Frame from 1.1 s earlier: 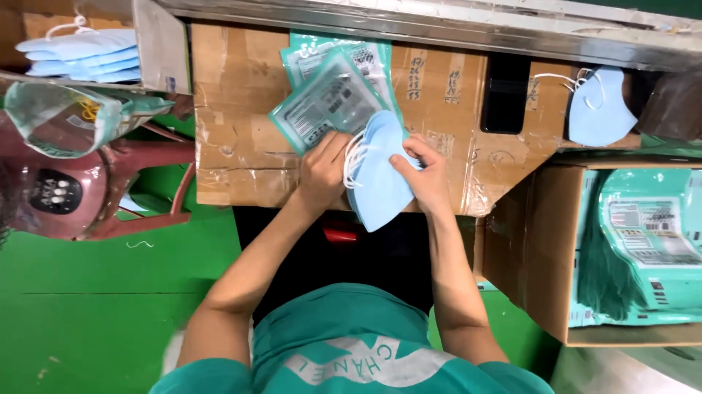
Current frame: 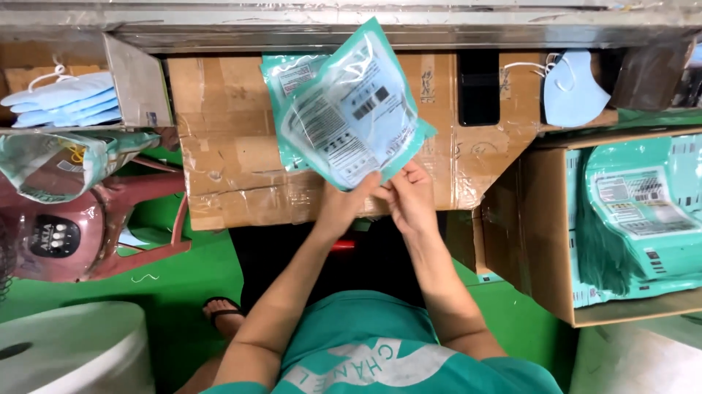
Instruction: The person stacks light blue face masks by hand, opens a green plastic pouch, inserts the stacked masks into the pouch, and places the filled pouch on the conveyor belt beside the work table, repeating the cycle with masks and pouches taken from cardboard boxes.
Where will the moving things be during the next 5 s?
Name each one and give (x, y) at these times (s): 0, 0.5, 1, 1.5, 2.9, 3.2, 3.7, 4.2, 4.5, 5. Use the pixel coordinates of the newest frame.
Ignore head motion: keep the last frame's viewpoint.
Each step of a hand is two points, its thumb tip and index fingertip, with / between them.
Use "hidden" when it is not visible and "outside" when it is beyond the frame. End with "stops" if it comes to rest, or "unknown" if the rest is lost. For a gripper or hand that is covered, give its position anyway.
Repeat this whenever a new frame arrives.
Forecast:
stack of light blue face masks: (364, 115) (372, 179) (382, 200) (382, 197) (515, 73) hidden hidden hidden hidden hidden
green plastic pouch: (353, 107) (359, 176) (383, 193) (381, 191) (520, 65) hidden hidden hidden hidden hidden
left hand: (372, 174)/(370, 161) (372, 187)/(373, 151) (331, 166)/(335, 160) (351, 169)/(354, 164) (333, 130)/(336, 108) (342, 163)/(349, 152) (293, 159)/(288, 136) (283, 139)/(245, 105) outside (311, 21)/(321, 1)
right hand: (390, 166)/(384, 161) (388, 196)/(393, 183) (435, 162)/(440, 152) (425, 169)/(427, 166) (566, 140)/(571, 129) (589, 91)/(583, 79) (412, 134)/(406, 127) (377, 146)/(396, 115) (402, 142)/(408, 123) (419, 140)/(449, 106)

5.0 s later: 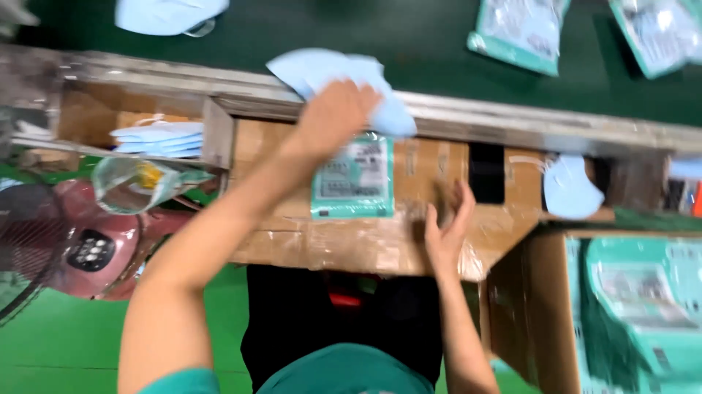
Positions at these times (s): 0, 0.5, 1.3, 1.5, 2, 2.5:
stack of light blue face masks: (340, 82) (488, 231) (497, 264) (500, 256) (443, 222) (394, 220)
left hand: (357, 109)/(366, 98) (420, 259)/(425, 191) (420, 264)/(421, 208) (430, 261)/(427, 216) (414, 242)/(410, 206) (346, 210)/(352, 201)
right hand: (431, 207)/(458, 183) (436, 257)/(470, 224) (415, 259)/(468, 218) (419, 259)/(465, 217) (447, 238)/(453, 224) (414, 222)/(415, 209)

